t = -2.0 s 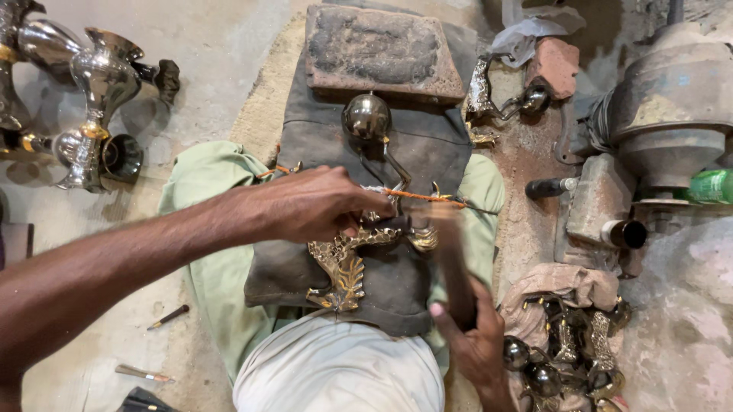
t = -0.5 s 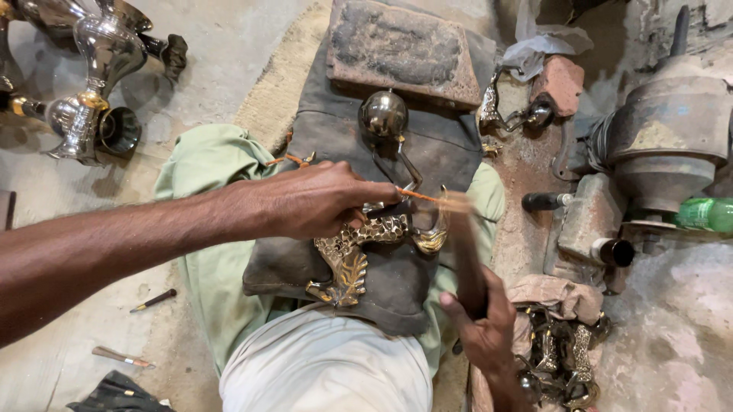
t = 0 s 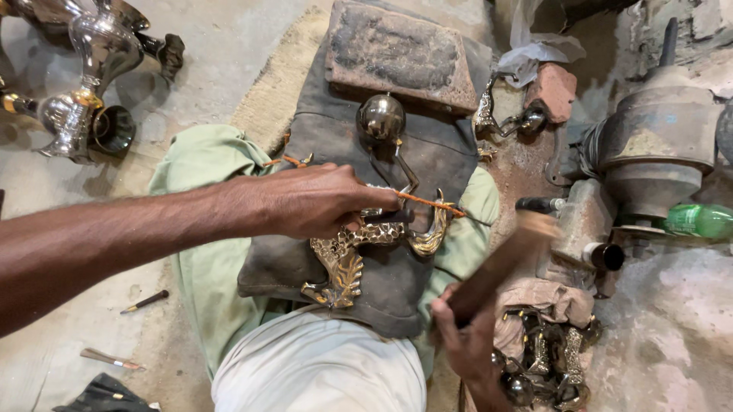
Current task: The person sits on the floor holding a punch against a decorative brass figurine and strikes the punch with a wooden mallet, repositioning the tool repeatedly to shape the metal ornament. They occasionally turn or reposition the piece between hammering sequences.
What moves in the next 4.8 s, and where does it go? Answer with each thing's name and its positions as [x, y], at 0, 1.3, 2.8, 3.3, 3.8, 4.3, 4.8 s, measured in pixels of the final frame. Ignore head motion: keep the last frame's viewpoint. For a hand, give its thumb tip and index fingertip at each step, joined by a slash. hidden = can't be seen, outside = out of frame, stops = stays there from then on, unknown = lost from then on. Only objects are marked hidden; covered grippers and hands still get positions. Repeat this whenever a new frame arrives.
wooden mallet stick: [495, 275] [457, 276] [464, 315] [470, 330] [425, 303] [459, 322] [424, 320]
dark metal punch: [392, 216] [403, 224] [397, 239] stops
left hand: [355, 225]/[397, 206] [363, 228]/[411, 217] [361, 235]/[403, 230] [361, 235]/[403, 233] [361, 239]/[403, 238] stops
right hand: [438, 303]/[459, 281] [429, 314]/[455, 282] [426, 346]/[437, 314] [410, 345]/[420, 327] [402, 344]/[402, 331] [411, 349]/[411, 329] [410, 348]/[417, 323]

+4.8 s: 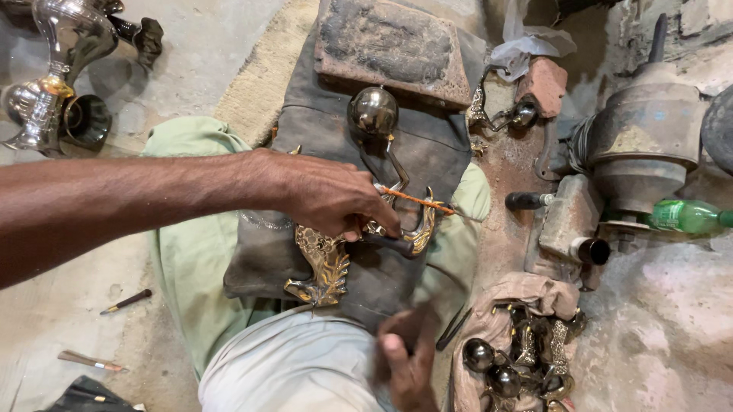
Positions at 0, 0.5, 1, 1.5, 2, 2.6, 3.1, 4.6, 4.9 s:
wooden mallet stick: [415, 315] [427, 304] [430, 306] [461, 318] [416, 295] [415, 318] [440, 311] [434, 300] [455, 311]

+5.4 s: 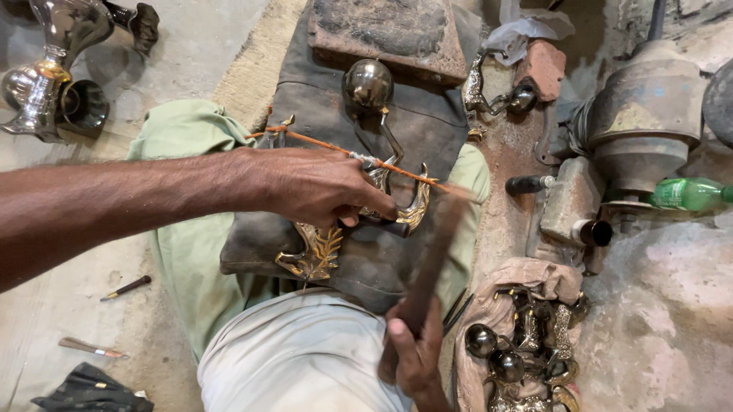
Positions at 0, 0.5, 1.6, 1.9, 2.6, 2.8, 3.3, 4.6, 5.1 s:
wooden mallet stick: [424, 284] [451, 296] [422, 265] [448, 266] [467, 265] [465, 267] [425, 253] [488, 228] [422, 190]
dark metal punch: [384, 224] [384, 226] [383, 213] [381, 212] [384, 211] [385, 212] [386, 213] [306, 164] [330, 195]
left hand: [352, 223]/[387, 217] [351, 224]/[385, 218] [351, 219]/[383, 207] [345, 216]/[391, 200] [344, 218]/[388, 202] [343, 216]/[390, 201] [348, 215]/[389, 203] [321, 199]/[317, 150] [314, 210]/[329, 175]
right hand: [390, 322]/[396, 306] [396, 325]/[402, 308] [401, 315]/[406, 304] [419, 313]/[423, 301] [420, 312]/[424, 295] [418, 316]/[421, 300] [416, 311]/[423, 292] [439, 271]/[453, 253] [454, 231]/[465, 189]

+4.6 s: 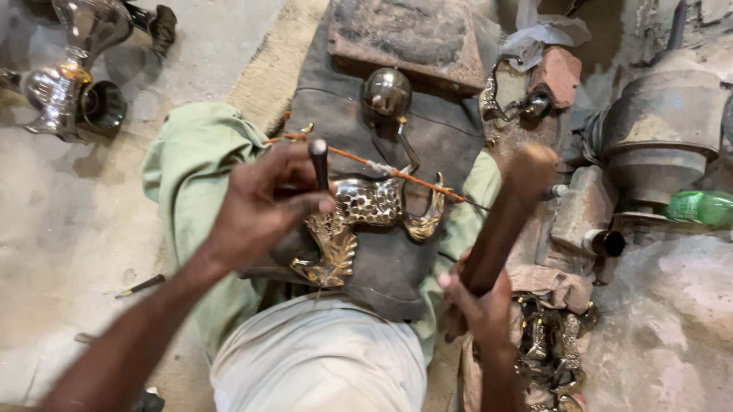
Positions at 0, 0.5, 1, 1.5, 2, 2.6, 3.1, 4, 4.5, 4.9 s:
wooden mallet stick: [498, 235] [435, 196] [412, 157] [392, 182] [427, 166] [408, 186] [438, 163] [527, 99] [418, 156] [420, 170]
dark metal punch: [321, 169] [343, 200] [348, 196] [344, 205] [355, 197] [348, 207] [359, 196] [340, 191] [329, 202] [326, 201]
left hand: [335, 204]/[332, 156] [326, 214]/[342, 180] [333, 211]/[343, 183] [338, 213]/[345, 184] [341, 215]/[347, 187] [340, 214]/[354, 190] [341, 213]/[357, 186] [334, 210]/[336, 180] [331, 217]/[325, 187] [323, 214]/[328, 196]
right hand: [448, 277]/[462, 258] [465, 238]/[478, 197] [455, 198]/[456, 151] [459, 204]/[451, 160] [462, 204]/[458, 166] [458, 208]/[462, 172] [465, 214]/[469, 175] [482, 166]/[493, 132] [483, 170]/[487, 122] [449, 157]/[451, 133]

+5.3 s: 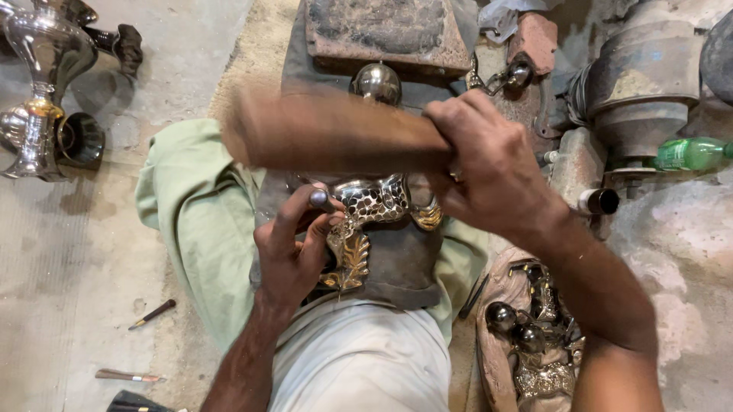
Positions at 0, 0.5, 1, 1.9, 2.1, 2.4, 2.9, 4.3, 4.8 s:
wooden mallet stick: [361, 135] [393, 169] [393, 174] [386, 175] [357, 156] [391, 178] [431, 132] [430, 160] [430, 188]
dark metal punch: [323, 203] hidden hidden hidden [329, 199] hidden hidden [341, 193] [324, 208]
left hand: [326, 214]/[320, 191] [321, 223]/[323, 204] [320, 219]/[322, 201] [327, 214]/[329, 197] [325, 213]/[326, 194] [323, 215]/[325, 195] [443, 393]/[483, 373] [320, 216]/[340, 175] [321, 217]/[328, 185]
right hand: [431, 158]/[423, 124] [428, 164]/[414, 128] [434, 167]/[417, 131] [434, 177]/[417, 129] [428, 172]/[419, 131] [449, 176]/[432, 146] [453, 184]/[468, 150] [454, 204]/[471, 165] [482, 185]/[478, 158]

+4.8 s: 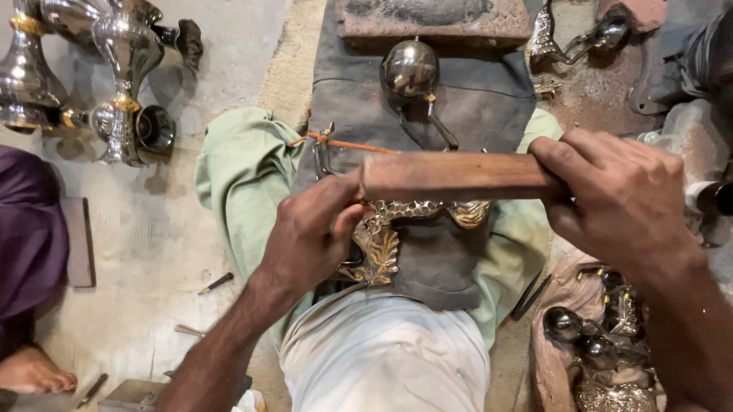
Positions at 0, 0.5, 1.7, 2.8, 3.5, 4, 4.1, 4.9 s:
wooden mallet stick: [481, 176] [513, 95] [489, 153] [495, 169] [384, 242] [414, 229] [423, 223] [459, 206]
dark metal punch: [361, 197] [361, 180] [367, 183] [375, 188] [338, 223] [344, 222] [345, 222] hidden
left hand: [358, 206]/[364, 174] [351, 202]/[359, 165] [343, 204]/[366, 161] [357, 202]/[362, 169] [359, 242]/[339, 217] [371, 237]/[341, 212] [370, 238]/[338, 213] [367, 241]/[334, 214]
right hand: [546, 174]/[542, 142] [529, 157]/[534, 122] [540, 166]/[537, 129] [564, 187]/[557, 140] [492, 203]/[427, 169] [500, 222]/[429, 178] [494, 204]/[424, 170] [516, 219]/[450, 173]

